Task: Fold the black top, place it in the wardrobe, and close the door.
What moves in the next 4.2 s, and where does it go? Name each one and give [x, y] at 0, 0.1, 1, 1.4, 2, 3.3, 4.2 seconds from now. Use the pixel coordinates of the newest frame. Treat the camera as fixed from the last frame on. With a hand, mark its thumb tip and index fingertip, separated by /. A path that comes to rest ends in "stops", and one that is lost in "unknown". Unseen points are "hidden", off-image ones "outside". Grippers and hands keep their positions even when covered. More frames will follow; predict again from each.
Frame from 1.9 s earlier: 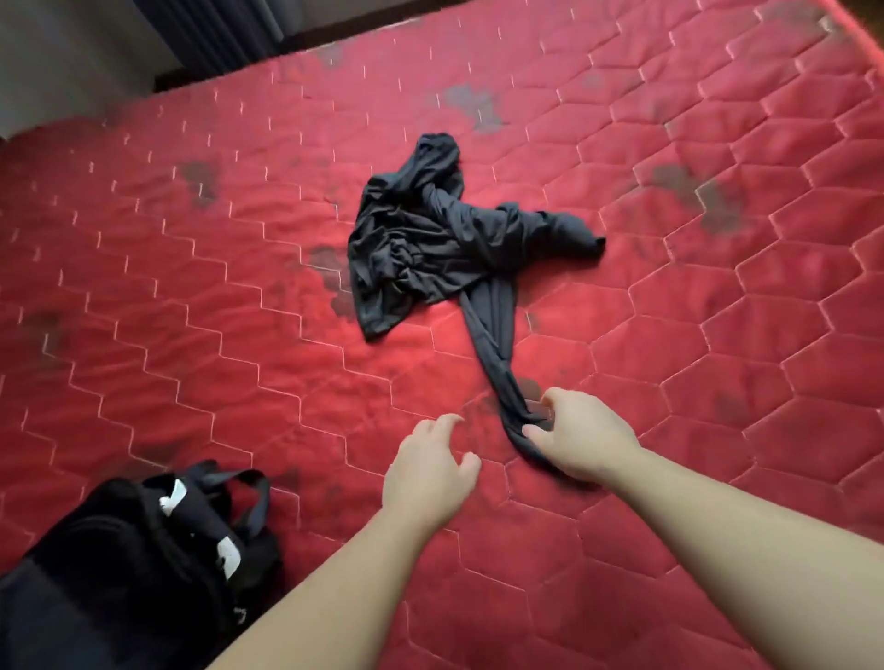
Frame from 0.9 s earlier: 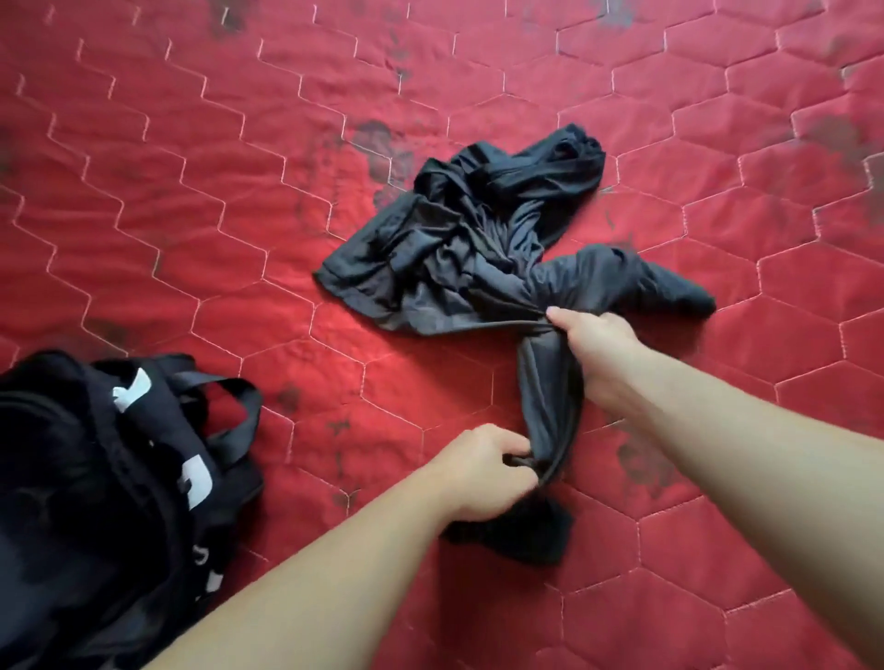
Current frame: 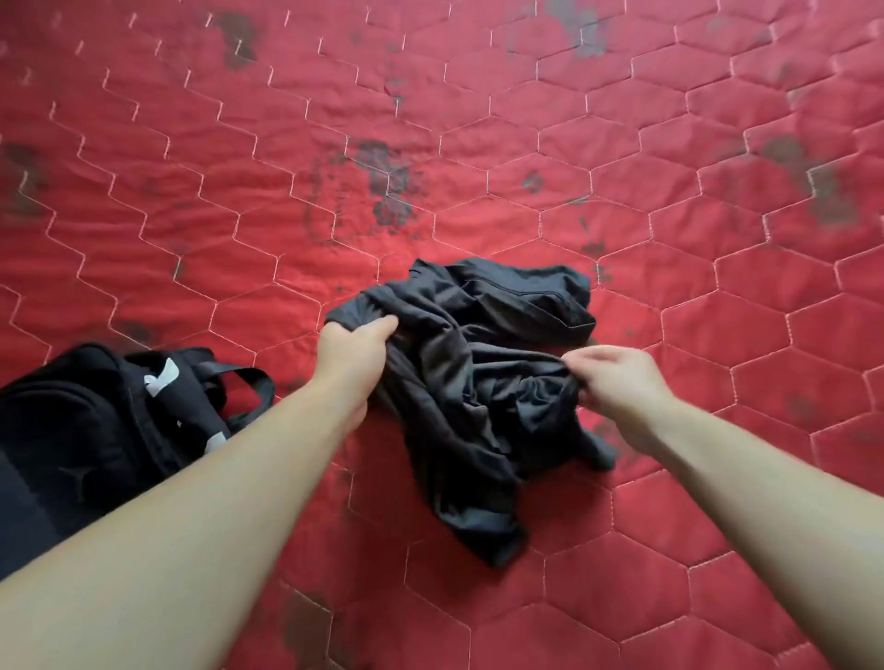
black long-sleeved top: [477, 373] [489, 370] hidden hidden hidden hidden [628, 348]
left hand: [405, 322]/[401, 324] [433, 347]/[414, 353] unknown
right hand: [562, 356]/[553, 362] [587, 328]/[579, 316] unknown

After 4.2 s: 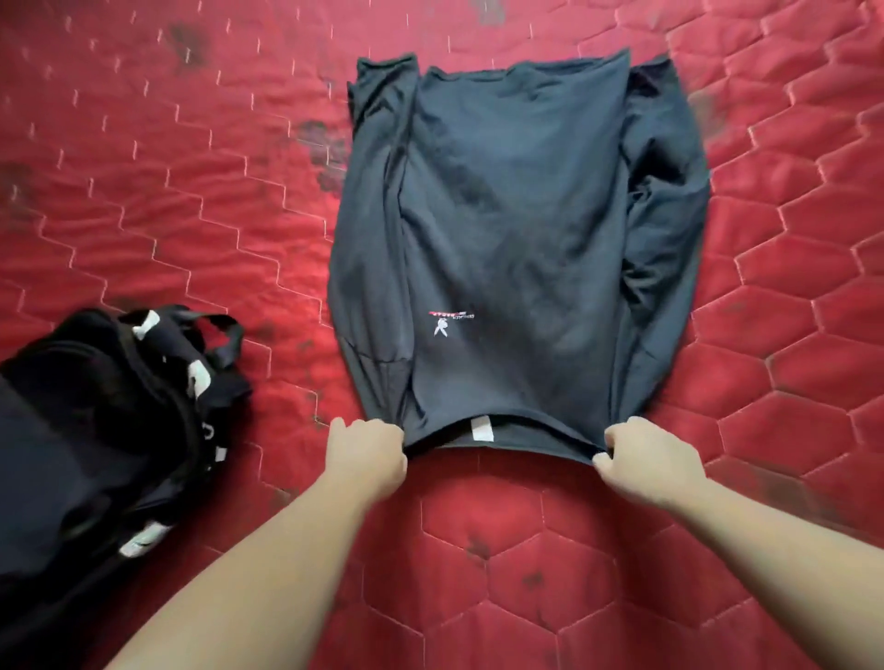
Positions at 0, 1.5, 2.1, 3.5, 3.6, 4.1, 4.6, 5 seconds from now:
black long-sleeved top: [518, 249] [459, 300] [476, 315] [486, 364] [497, 359] [510, 368] stops
left hand: [391, 446]/[386, 449] [706, 350]/[658, 320] [760, 346]/[771, 338] [573, 177]/[618, 196] [544, 181]/[590, 200] [539, 202]/[557, 216] [540, 201]/[552, 219] [542, 189]/[553, 218]
right hand: [601, 448]/[615, 457] [665, 434]/[663, 432] [687, 227]/[678, 245] [593, 170]/[592, 168] [611, 89]/[610, 101] [564, 179]/[570, 138] [595, 93]/[593, 97] [601, 177]/[614, 169]

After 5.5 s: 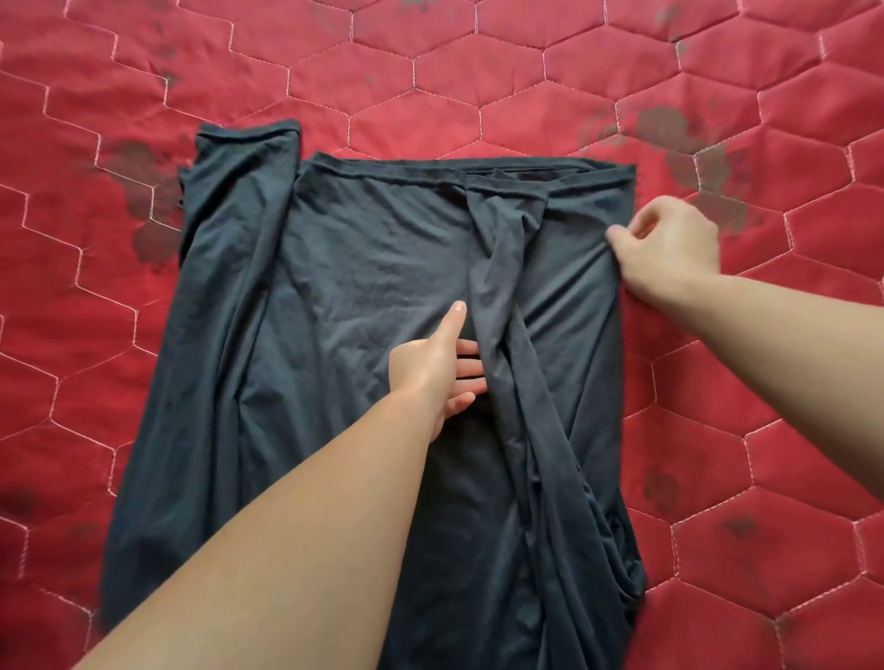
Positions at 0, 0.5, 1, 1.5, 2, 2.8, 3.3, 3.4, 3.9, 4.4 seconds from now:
black long-sleeved top: [445, 456] [449, 455] [449, 450] [448, 449] [395, 436] [413, 459] [413, 459] [413, 459] [413, 459] [433, 465]
left hand: [465, 301]/[480, 348] [465, 299]/[484, 346] [464, 299]/[474, 347] [476, 318]/[474, 344] [567, 440]/[502, 459] [510, 415]/[496, 342] [500, 419]/[487, 350] [500, 419]/[487, 350] [370, 429]/[370, 372] [184, 412]/[195, 413]
right hand: [609, 224]/[626, 238] [561, 137]/[567, 152] [520, 211]/[517, 208] [580, 165]/[584, 180] [561, 428]/[589, 445] [556, 369]/[557, 321] [471, 259]/[488, 199] [470, 254]/[489, 195] [504, 422]/[515, 360] [439, 396]/[458, 355]

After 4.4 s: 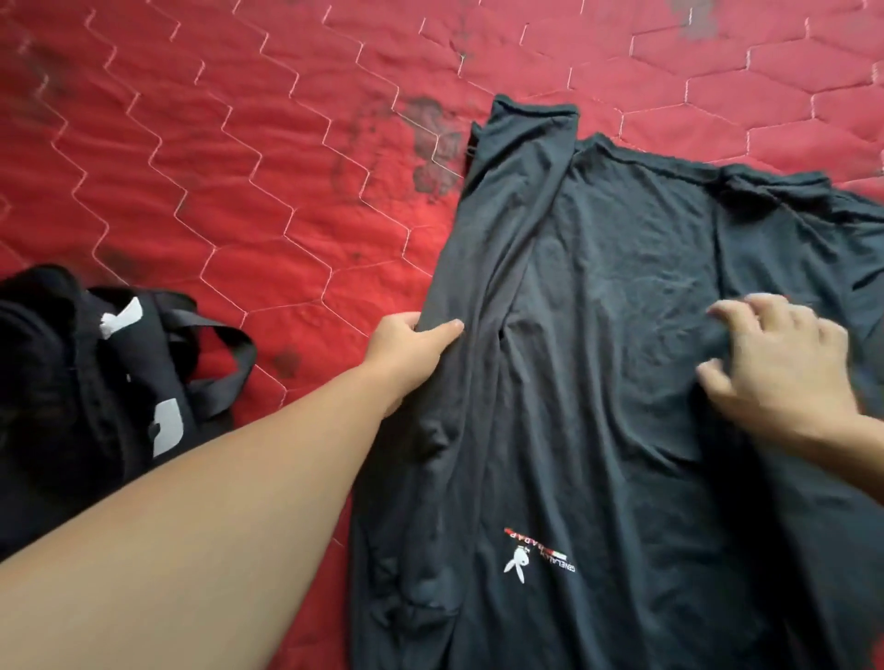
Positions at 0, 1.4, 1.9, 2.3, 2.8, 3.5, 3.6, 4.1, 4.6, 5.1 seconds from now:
black long-sleeved top: [635, 442] [617, 409] [622, 407] [622, 417] [625, 449] [629, 467] [627, 480] [679, 604] outside [677, 477]
left hand: [461, 319]/[456, 327] [398, 343]/[398, 318] [399, 345]/[398, 316] [396, 345]/[391, 338] [388, 434]/[369, 430] outside outside outside outside [508, 371]/[522, 358]
right hand: [700, 364]/[720, 332] [491, 144]/[495, 157] [519, 160]/[521, 165] [471, 343]/[503, 369] [470, 491]/[492, 518] outside outside outside outside outside

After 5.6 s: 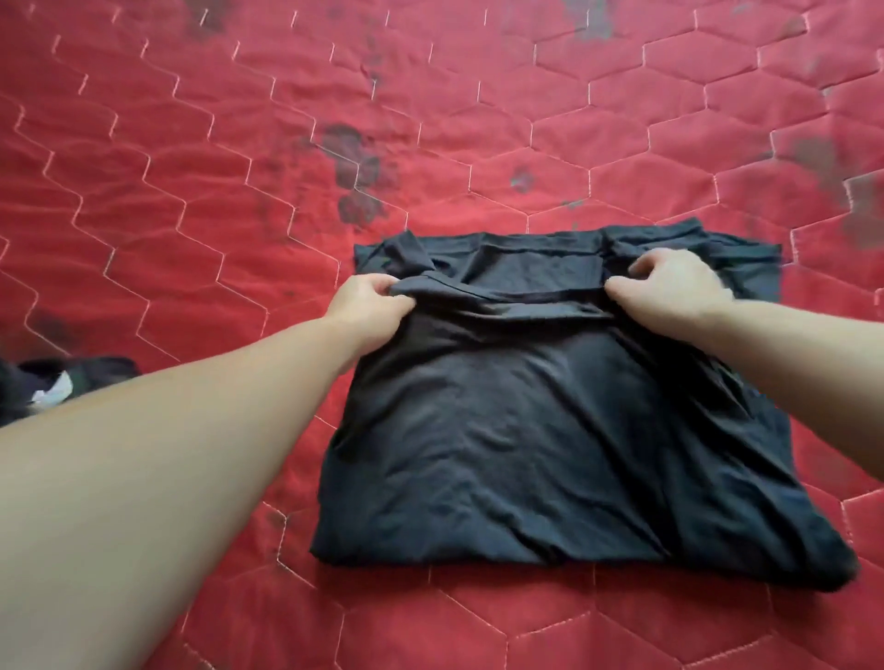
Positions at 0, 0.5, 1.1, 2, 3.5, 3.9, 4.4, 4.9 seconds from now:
black long-sleeved top: [559, 407] [510, 406] [549, 404] [557, 382] [626, 465] [559, 439] [488, 426] [491, 412]
left hand: [411, 301]/[420, 299] [402, 308]/[414, 296] [402, 301]/[413, 291] [501, 341]/[486, 292] outside/[857, 634] [731, 563]/[726, 526] [389, 434]/[408, 421] [388, 450]/[397, 430]
right hand: [612, 283]/[622, 285] [439, 236]/[439, 243] [625, 308]/[635, 306] [577, 341]/[578, 296] [795, 439]/[829, 456] [737, 383]/[748, 383] [492, 312]/[496, 299] [518, 286]/[539, 332]

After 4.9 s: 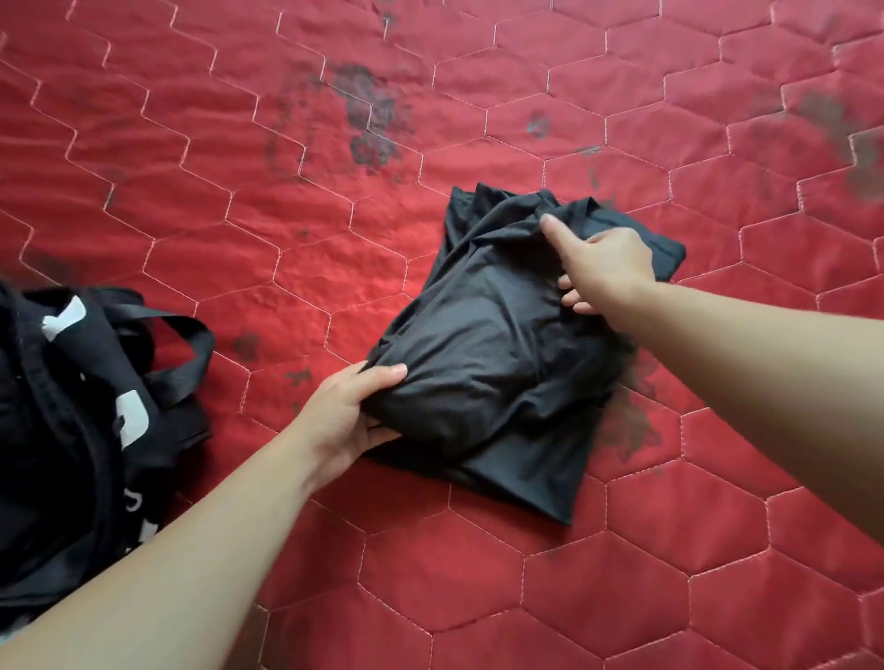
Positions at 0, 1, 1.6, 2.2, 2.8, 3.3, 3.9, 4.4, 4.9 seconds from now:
black long-sleeved top: [511, 345] [514, 345] [531, 341] [863, 195] outside [669, 426] [650, 369] [614, 354] [618, 379]
left hand: [414, 377]/[418, 363] [427, 398]/[378, 359] [433, 383]/[422, 383] outside [646, 203]/[673, 112] [555, 489]/[569, 472] [572, 382]/[564, 338] [542, 299]/[523, 309] [585, 316]/[560, 352]
right hand: [540, 221]/[558, 270] [517, 494]/[548, 420] [581, 446]/[580, 439] outside outside [819, 572]/[824, 585] [776, 359]/[776, 373] [707, 348]/[729, 359] [673, 352]/[664, 356]

